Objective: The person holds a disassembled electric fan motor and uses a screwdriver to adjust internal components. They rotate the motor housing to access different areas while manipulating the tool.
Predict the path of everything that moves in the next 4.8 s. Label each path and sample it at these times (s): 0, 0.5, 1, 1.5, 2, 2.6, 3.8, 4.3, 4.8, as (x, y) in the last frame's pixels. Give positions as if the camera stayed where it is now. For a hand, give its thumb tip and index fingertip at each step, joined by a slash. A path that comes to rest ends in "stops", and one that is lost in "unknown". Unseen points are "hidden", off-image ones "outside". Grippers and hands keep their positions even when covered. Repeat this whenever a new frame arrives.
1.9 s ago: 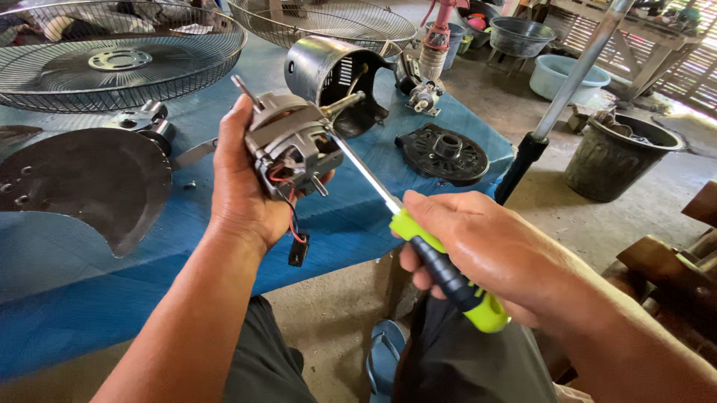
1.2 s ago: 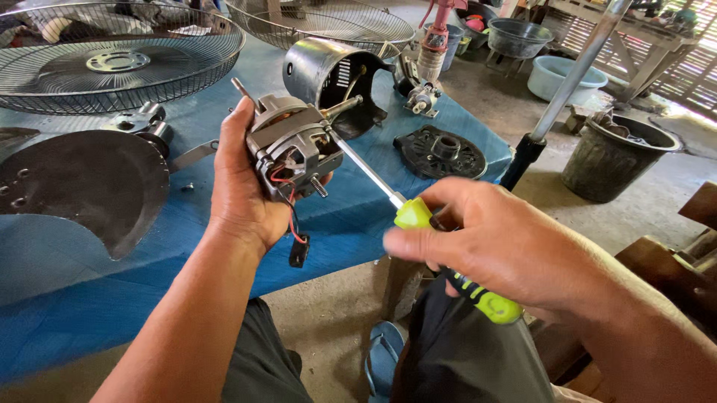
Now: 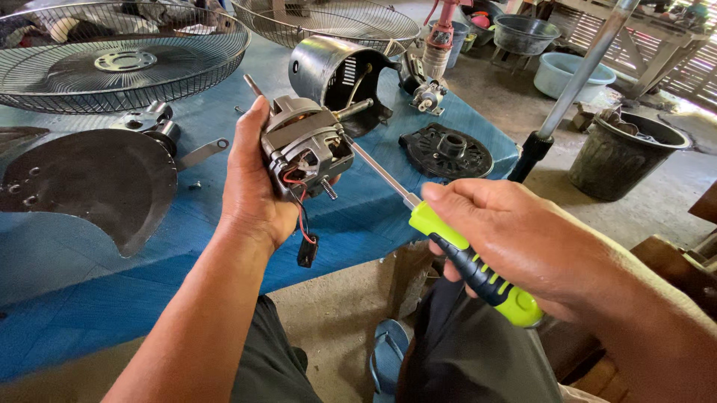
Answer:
green and black screwdriver: (429, 221) (424, 222) (422, 218) (422, 220) (420, 217) (423, 216) (422, 228) (413, 214) (387, 230)
left hand: (253, 98)/(306, 104) (251, 100)/(303, 106) (251, 99)/(303, 107) (255, 100)/(307, 109) (252, 100)/(306, 107) (255, 101)/(306, 109) (258, 103)/(298, 109) (252, 102)/(292, 112) (251, 101)/(286, 112)
right hand: (423, 195)/(425, 230) (420, 213)/(418, 240) (422, 205)/(419, 233) (422, 209)/(417, 232) (418, 205)/(415, 230) (399, 229)/(416, 221) (419, 212)/(404, 202) (416, 265)/(439, 247) (402, 268)/(420, 260)

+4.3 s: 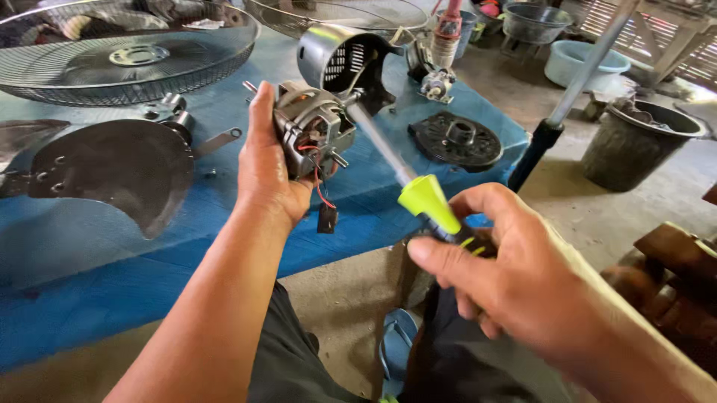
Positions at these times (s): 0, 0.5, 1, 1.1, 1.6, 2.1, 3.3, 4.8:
green and black screwdriver: (423, 196) (398, 212) (397, 212) (392, 212) (391, 217) (391, 213) (395, 216) (388, 217)
right hand: (427, 244)/(449, 229) (413, 248)/(431, 241) (417, 227)/(421, 243) (394, 249)/(417, 245) (391, 229)/(394, 245) (397, 209)/(397, 242) (390, 248)/(405, 233) (382, 243)/(398, 230)

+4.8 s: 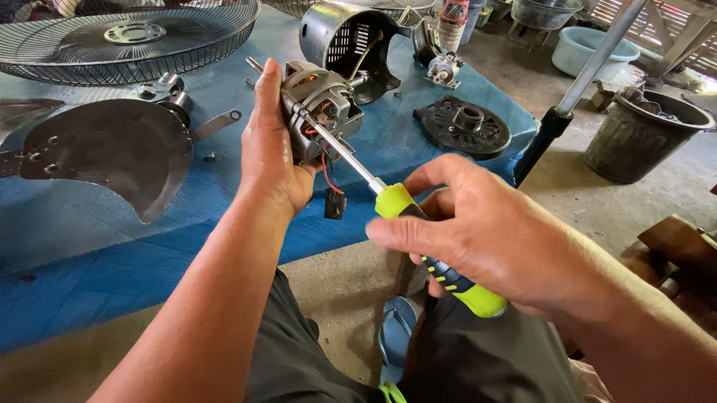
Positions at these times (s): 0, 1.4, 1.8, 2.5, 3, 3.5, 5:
right hand: (386, 228)/(402, 215) (377, 217)/(394, 227) (386, 191)/(383, 230) (374, 219)/(389, 217) (371, 223)/(389, 208) (390, 184)/(390, 205) (386, 209)/(395, 215)

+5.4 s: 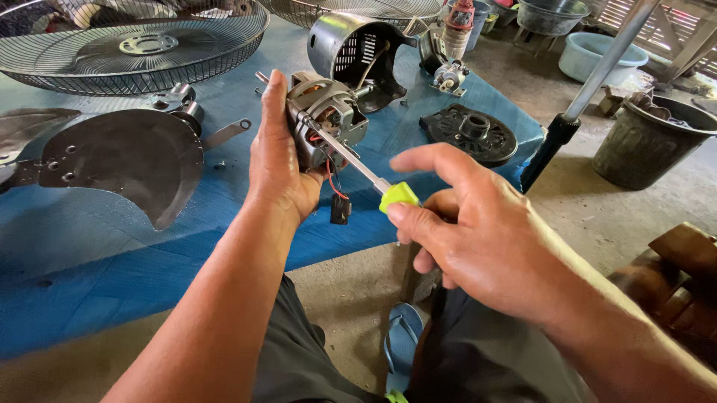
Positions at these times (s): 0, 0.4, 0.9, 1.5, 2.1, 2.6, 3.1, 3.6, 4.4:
gray metal fan motor with wires: (326, 118) (327, 118) (326, 117) (328, 118) (302, 122) (323, 92) (355, 60) (367, 71) (358, 100)
green and black screwdriver: (398, 199) (389, 209) (385, 209) (386, 206) (416, 175) (385, 78) (431, 70) (431, 104) (529, 178)
left hand: (272, 75)/(310, 89) (278, 80)/(310, 92) (276, 80)/(315, 91) (276, 79)/(311, 89) (255, 85)/(298, 81) (284, 28)/(317, 62) (293, 37)/(298, 59) (294, 42)/(387, 78) (304, 63)/(354, 73)
right hand: (390, 211)/(393, 196) (388, 203)/(378, 198) (390, 194)/(375, 201) (389, 192)/(365, 186) (395, 172)/(385, 159) (336, 81)/(352, 54) (410, 44)/(371, 70) (419, 67)/(378, 80) (485, 204)/(515, 182)

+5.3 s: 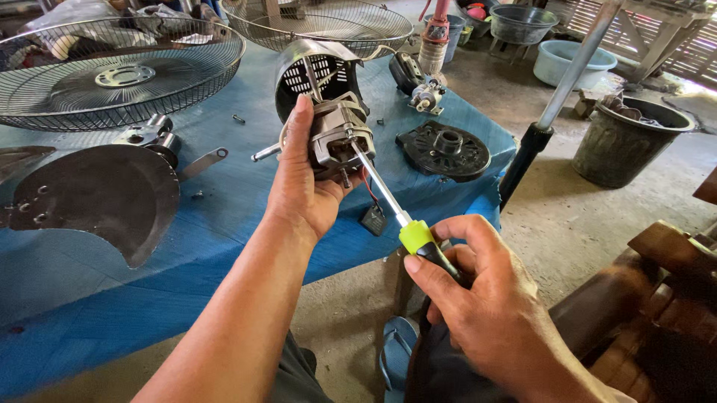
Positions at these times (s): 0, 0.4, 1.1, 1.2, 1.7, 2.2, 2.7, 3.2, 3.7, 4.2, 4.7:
gray metal fan motor with wires: (338, 133) (337, 135) (336, 136) (338, 135) (340, 135) (338, 136) (336, 132) (327, 133) (317, 133) (305, 136) (305, 135)
green and black screwdriver: (414, 235) (411, 232) (403, 234) (406, 231) (400, 237) (398, 238) (396, 235) (385, 234) (366, 250) (345, 275) (344, 272)
left hand: (298, 99)/(335, 108) (295, 96)/(334, 110) (293, 101)/(333, 113) (294, 103)/(334, 113) (296, 103)/(333, 113) (294, 108)/(334, 114) (292, 102)/(334, 110) (275, 105)/(323, 105) (248, 113)/(328, 108) (229, 121)/(321, 110) (233, 119)/(322, 110)
right hand: (410, 262)/(428, 249) (403, 255)/(423, 242) (389, 257)/(397, 251) (416, 243)/(405, 255) (417, 231)/(391, 266) (391, 232)/(383, 258) (385, 251)/(386, 244) (375, 251)/(375, 242) (376, 249)/(364, 272) (342, 284)/(336, 293) (349, 278)/(337, 295)

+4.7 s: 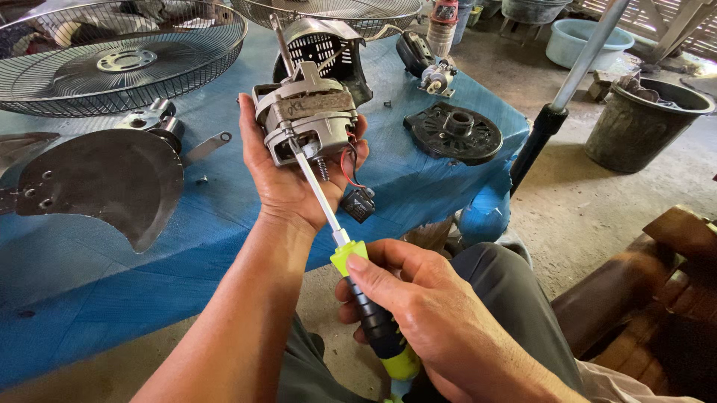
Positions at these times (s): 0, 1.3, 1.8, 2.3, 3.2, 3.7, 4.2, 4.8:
gray metal fan motor with wires: (307, 114) (340, 112) stops
green and black screwdriver: (348, 256) (397, 219) (402, 213) (407, 215) (408, 215) (407, 209) (407, 209) (410, 216)
left hand: (232, 97)/(325, 88) (283, 89)/(334, 86) stops
right hand: (353, 262)/(341, 279) (405, 200)/(390, 241) (419, 200)/(394, 239) (423, 193)/(397, 237) (411, 188)/(394, 234) (392, 215)/(391, 217) (393, 204)/(391, 223) (403, 202)/(399, 216)

